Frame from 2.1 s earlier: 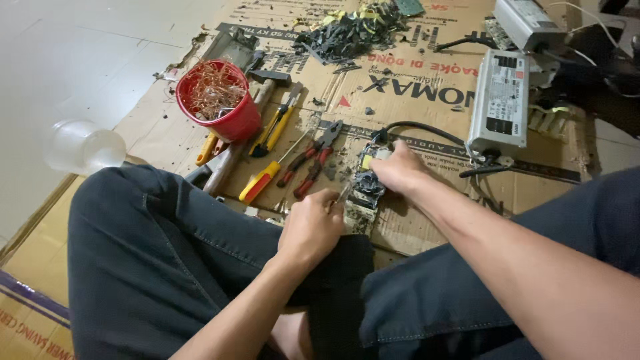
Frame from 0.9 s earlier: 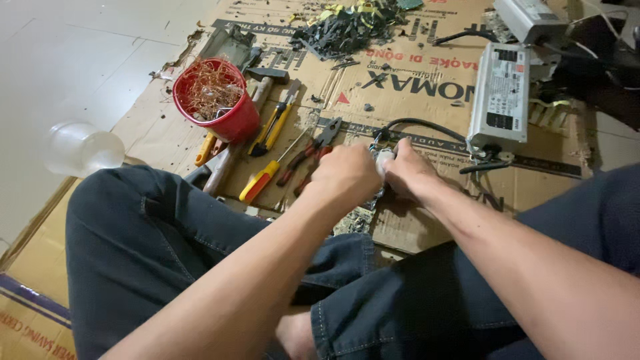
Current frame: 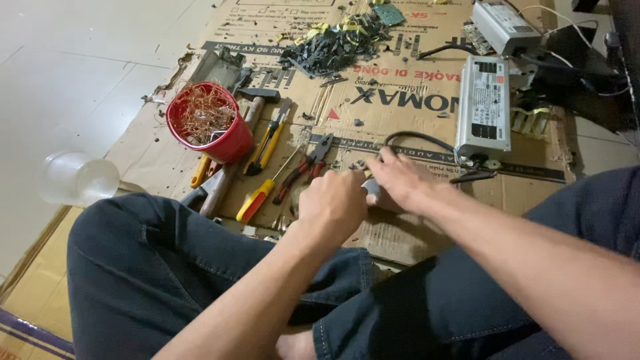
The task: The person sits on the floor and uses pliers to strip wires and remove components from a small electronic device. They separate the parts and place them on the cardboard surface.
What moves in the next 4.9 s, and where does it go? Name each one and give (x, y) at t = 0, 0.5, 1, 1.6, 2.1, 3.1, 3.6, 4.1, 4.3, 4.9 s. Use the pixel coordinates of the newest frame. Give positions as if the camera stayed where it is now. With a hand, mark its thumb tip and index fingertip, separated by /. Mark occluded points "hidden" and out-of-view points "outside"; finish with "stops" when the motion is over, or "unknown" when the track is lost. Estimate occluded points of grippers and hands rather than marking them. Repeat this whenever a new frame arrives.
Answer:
circuit board with black cable: (370, 187) (361, 196) (363, 195) (360, 200) (351, 205) (377, 196) (308, 191) (348, 196) (366, 196) (374, 198)
left hand: (357, 193)/(361, 191) (350, 199)/(353, 204) (351, 197)/(359, 204) (342, 200)/(345, 205) (362, 179)/(350, 185) (365, 174)/(362, 180) (365, 191)/(366, 200) (353, 183)/(352, 184) (345, 196)/(347, 202) (369, 209)/(362, 209)
right hand: (373, 191)/(372, 180) (376, 191)/(374, 186) (375, 207)/(378, 182) (363, 216)/(378, 188) (366, 215)/(368, 188) (360, 202)/(373, 194) (370, 189)/(373, 189) (357, 214)/(372, 185) (373, 191)/(378, 189) (386, 190)/(376, 191)

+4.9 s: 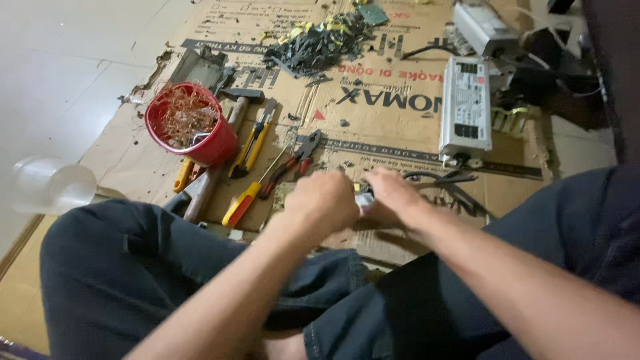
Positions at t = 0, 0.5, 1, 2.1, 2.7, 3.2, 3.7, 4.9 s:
circuit board with black cable: (361, 199) (328, 200) (326, 201) (364, 191) (356, 197) (366, 195) (311, 195) (330, 193)
left hand: (356, 212)/(349, 212) (336, 181)/(329, 190) (332, 185)/(332, 188) (351, 187)/(349, 189) (340, 188)/(334, 190) (352, 187)/(341, 190) (370, 191)/(362, 204) (367, 210)/(356, 216)
right hand: (372, 191)/(362, 193) (350, 216)/(360, 187) (347, 218)/(363, 195) (364, 186)/(372, 187) (354, 214)/(373, 189) (354, 205)/(372, 195) (381, 192)/(376, 193) (375, 201)/(374, 192)

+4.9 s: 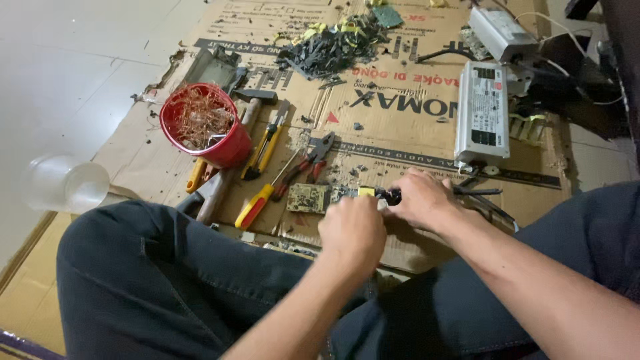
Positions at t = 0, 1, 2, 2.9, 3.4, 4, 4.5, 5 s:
circuit board with black cable: (342, 196) (341, 196) (335, 194) (335, 193) (342, 196) (339, 196) (326, 195) (336, 196)
small dark electronic component: (393, 197) (381, 184) stops
left hand: (382, 216)/(370, 221) (365, 223)/(374, 219) (368, 204)/(369, 215) (364, 210)/(365, 215) (366, 211)/(371, 206) (370, 214)/(374, 205) (363, 203)/(367, 207) (362, 215)/(368, 214)
right hand: (387, 206)/(387, 197) (376, 188)/(370, 186) (376, 182)/(371, 185) stops

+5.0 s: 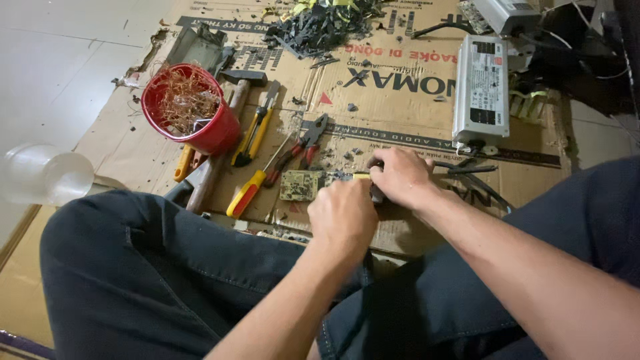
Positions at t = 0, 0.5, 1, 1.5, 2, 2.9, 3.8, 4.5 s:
circuit board with black cable: (330, 182) (333, 185) (331, 182) (338, 186) (337, 184) (350, 156) (359, 116) (359, 116)
thin metal screwdriver: hidden hidden hidden (389, 233) (354, 187) hidden (337, 215) (347, 197)
small dark electronic component: (375, 164) (377, 160) (377, 162) (380, 160) (384, 142) (403, 147) (363, 194) (360, 188)
left hand: (357, 201)/(363, 200) (360, 208)/(370, 197) (360, 194)/(365, 196) (370, 201)/(376, 185) (352, 222)/(350, 195) (359, 163)/(360, 171) (335, 223)/(344, 220) (337, 207)/(345, 206)
right hand: (372, 168)/(370, 168) (375, 163)/(370, 166) (377, 167)/(369, 165) (375, 162)/(377, 163) (376, 150)/(379, 140) (395, 158)/(393, 153) (367, 203)/(367, 187) (360, 197)/(355, 186)

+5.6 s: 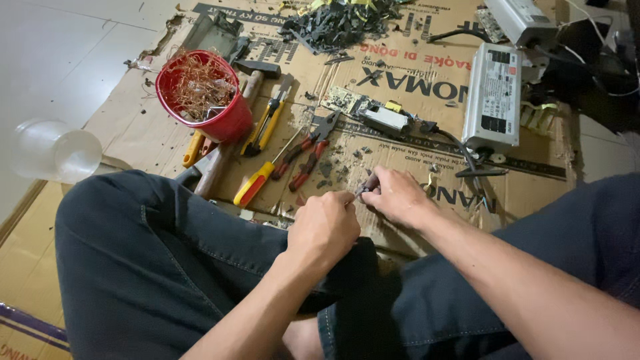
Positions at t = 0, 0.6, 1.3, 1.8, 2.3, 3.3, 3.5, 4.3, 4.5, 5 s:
left hand: (348, 206)/(357, 209) (367, 195)/(351, 197) (363, 193)/(349, 193) (341, 202)/(346, 208) (341, 212)/(351, 214) (346, 209)/(344, 217) (348, 204)/(348, 211) (356, 205)/(351, 216) stops
right hand: (365, 197)/(369, 190) (365, 198)/(370, 197) (367, 194)/(371, 195) (360, 199)/(370, 191) (360, 202)/(370, 191) (357, 197)/(361, 193) (358, 198)/(366, 192) (368, 182)/(361, 192) (370, 179)/(359, 188) (360, 195)/(367, 190)

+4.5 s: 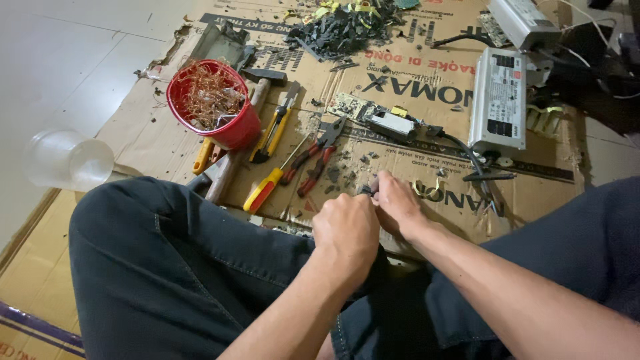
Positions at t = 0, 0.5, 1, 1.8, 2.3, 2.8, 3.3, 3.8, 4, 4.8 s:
thin metal screwdriver: hidden hidden hidden hidden hidden hidden hidden (362, 196) (357, 201) (345, 201)
left hand: (368, 207)/(361, 221) (365, 207)/(365, 219) (371, 206)/(371, 214) (356, 213)/(356, 209) (350, 204)/(348, 216) (363, 206)/(352, 213) (360, 206)/(362, 210) (358, 201)/(367, 202) (351, 209)/(355, 212) (341, 209)/(351, 209)
right hand: (377, 183)/(366, 192) (368, 200)/(374, 194) (368, 198)/(374, 194) (364, 198)/(365, 187) (361, 198)/(367, 186) (368, 198)/(367, 194) (375, 192)/(371, 191) (365, 199)/(375, 188) (365, 202)/(369, 192) (360, 200)/(355, 169)

